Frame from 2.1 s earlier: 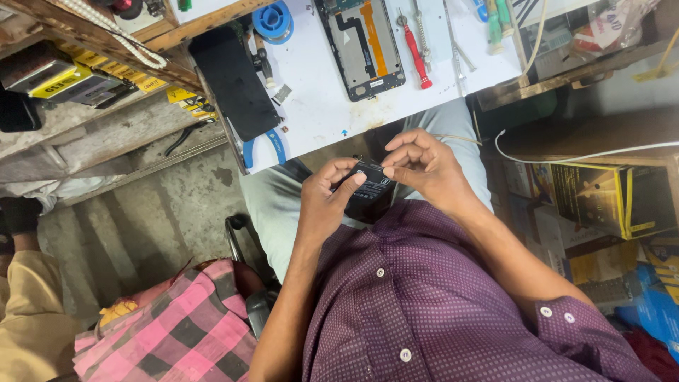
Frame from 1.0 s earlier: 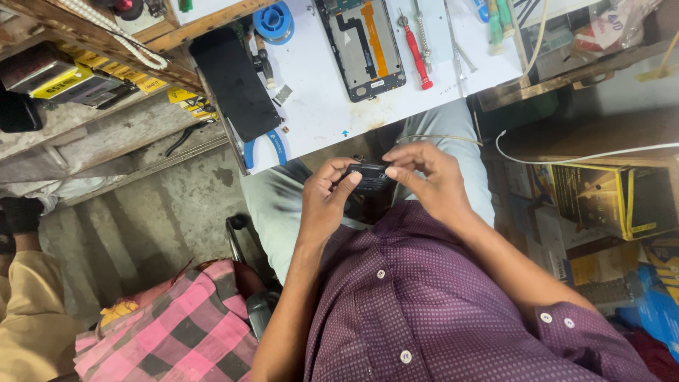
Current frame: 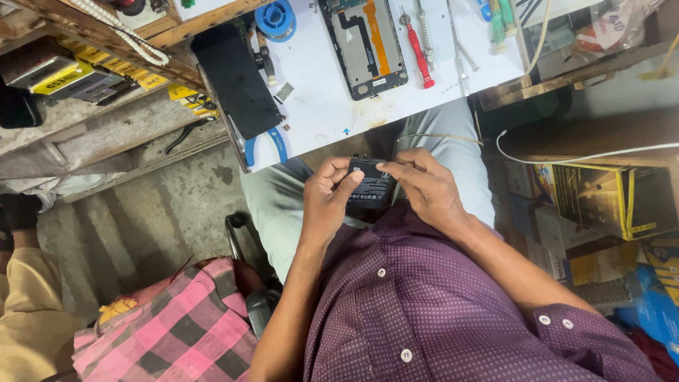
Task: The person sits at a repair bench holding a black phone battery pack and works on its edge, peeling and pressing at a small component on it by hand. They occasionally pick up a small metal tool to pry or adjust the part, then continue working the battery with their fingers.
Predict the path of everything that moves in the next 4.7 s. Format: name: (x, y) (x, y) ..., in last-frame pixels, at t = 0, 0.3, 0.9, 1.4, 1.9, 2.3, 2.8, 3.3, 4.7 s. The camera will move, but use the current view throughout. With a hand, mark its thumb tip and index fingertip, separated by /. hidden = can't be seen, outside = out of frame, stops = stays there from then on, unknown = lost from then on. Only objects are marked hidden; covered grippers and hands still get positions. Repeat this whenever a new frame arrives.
black phone battery: (369, 185) (369, 186) (372, 191) (374, 193) (377, 201) (379, 204) (379, 207) (381, 210) (381, 186)
left hand: (360, 174)/(360, 166) (359, 173)/(359, 164) (363, 173)/(360, 152) (365, 173)/(358, 147) (371, 180)/(364, 154) (373, 182)/(367, 156) (373, 186)/(368, 157) (375, 187)/(371, 161) (370, 174)/(355, 143)
right hand: (395, 176)/(382, 164) (397, 179)/(377, 164) (396, 167)/(397, 146) (397, 166)/(397, 148) (400, 167)/(401, 150) (396, 175)/(393, 161) (407, 181)/(388, 170) (409, 181)/(391, 169) (408, 169)/(399, 153)

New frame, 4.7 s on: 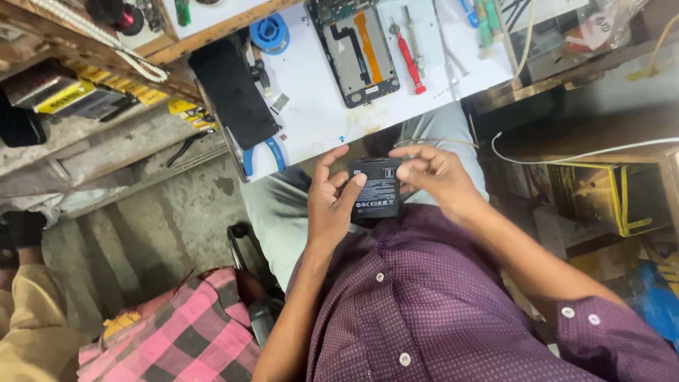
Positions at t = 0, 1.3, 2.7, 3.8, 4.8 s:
left hand: (364, 177)/(349, 147) (370, 176)/(367, 167) (367, 177)/(365, 155) (369, 178)/(360, 146) (368, 180)/(366, 171)
right hand: (402, 171)/(394, 156) (388, 181)/(382, 166) (384, 176)/(378, 172) (391, 172)/(386, 165) (387, 177)/(387, 167)

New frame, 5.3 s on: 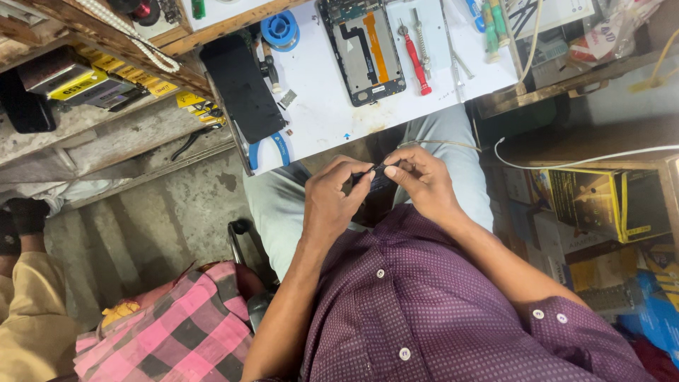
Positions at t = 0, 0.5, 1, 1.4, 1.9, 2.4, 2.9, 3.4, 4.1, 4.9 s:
black phone battery: (375, 180) (373, 188) (371, 194) (373, 202) (378, 220) (381, 225) (379, 224) (379, 222) stops
left hand: (370, 176)/(368, 167) (368, 174)/(365, 162) (365, 173)/(362, 164) (368, 180)/(366, 172) (370, 201)/(368, 192) (370, 207)/(369, 199) (371, 205)/(370, 198) (370, 202)/(369, 196) (366, 201)/(366, 192) (369, 200)/(368, 190)
right hand: (388, 172)/(389, 164) (388, 172)/(387, 162) (385, 174)/(383, 161) (382, 180)/(378, 171) (379, 197)/(375, 189) (379, 204)/(375, 194) (378, 201)/(374, 193) (379, 198)/(375, 191) (410, 70)/(421, 62) (445, 10)/outside

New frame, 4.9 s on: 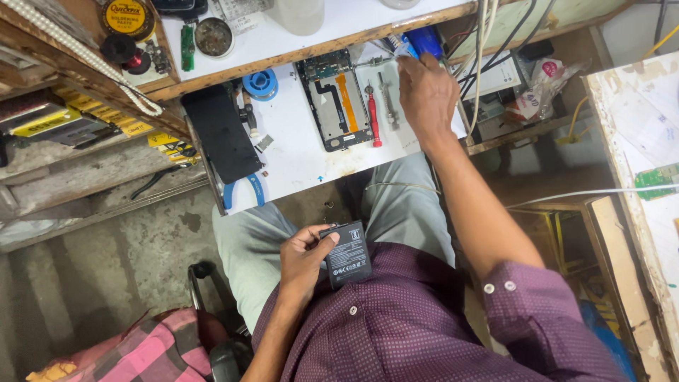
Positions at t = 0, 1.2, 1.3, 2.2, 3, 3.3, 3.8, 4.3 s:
metal tweezers: (378, 60) (381, 64) (377, 64) (427, 198) (398, 236) (394, 236) (392, 234) (400, 232)
left hand: (335, 237)/(335, 227) (331, 227)/(332, 220) (332, 225)/(333, 218) (342, 229)/(342, 223) (353, 243)/(353, 238) stops
right hand: (403, 66)/(400, 57) (389, 70)/(386, 66) (386, 75)/(386, 71) (412, 199)/(399, 201) (382, 240)/(377, 234) stops

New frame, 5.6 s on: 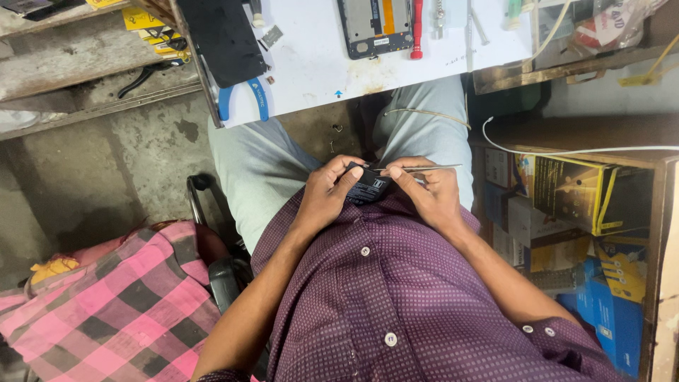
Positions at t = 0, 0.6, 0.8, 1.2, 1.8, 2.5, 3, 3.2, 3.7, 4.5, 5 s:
black phone battery: (367, 186) (367, 186) (367, 186) (367, 185) (354, 84) (342, 61) (340, 60) (338, 62) stops
metal tweezers: (416, 168) (415, 170) (413, 169) (423, 168) (414, 50) (394, 23) (393, 14) (388, 14) (387, 17) (375, 40) (377, 28)
left hand: (360, 171)/(364, 167) (361, 170)/(364, 167) (360, 169)/(363, 167) (361, 169)/(365, 167) (342, 68)/(342, 53) (328, 29)/(330, 29) (336, 47)/(331, 39) (332, 48)/(333, 41) (331, 48)/(325, 31) (324, 44)/(324, 32) (323, 40)/(324, 29)
right hand: (394, 172)/(389, 171) (394, 174)/(389, 171) (391, 173)/(387, 172) (400, 170)/(394, 169) (372, 68)/(374, 54) (351, 34)/(351, 27) (360, 33)/(358, 35) (354, 36)/(353, 38) (349, 36)/(350, 40) (345, 47)/(343, 29) (345, 43)/(344, 32)

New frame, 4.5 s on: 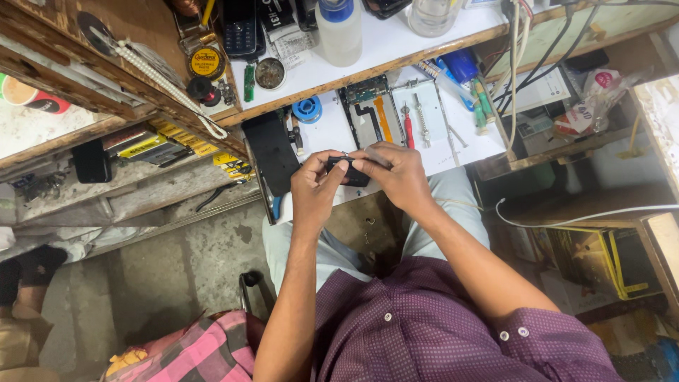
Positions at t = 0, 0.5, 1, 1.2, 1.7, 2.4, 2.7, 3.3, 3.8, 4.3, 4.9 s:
metal tweezers: (377, 158) (378, 150) (363, 177) (361, 182) (384, 149) (385, 158) (381, 164) (375, 169) stops
right hand: (357, 164)/(355, 154) (357, 162)/(356, 155) (368, 161)/(366, 154) (371, 166)/(368, 156) (362, 164)/(364, 155) (360, 164)/(359, 155) (359, 164)/(357, 155) (354, 168)/(354, 159) stops

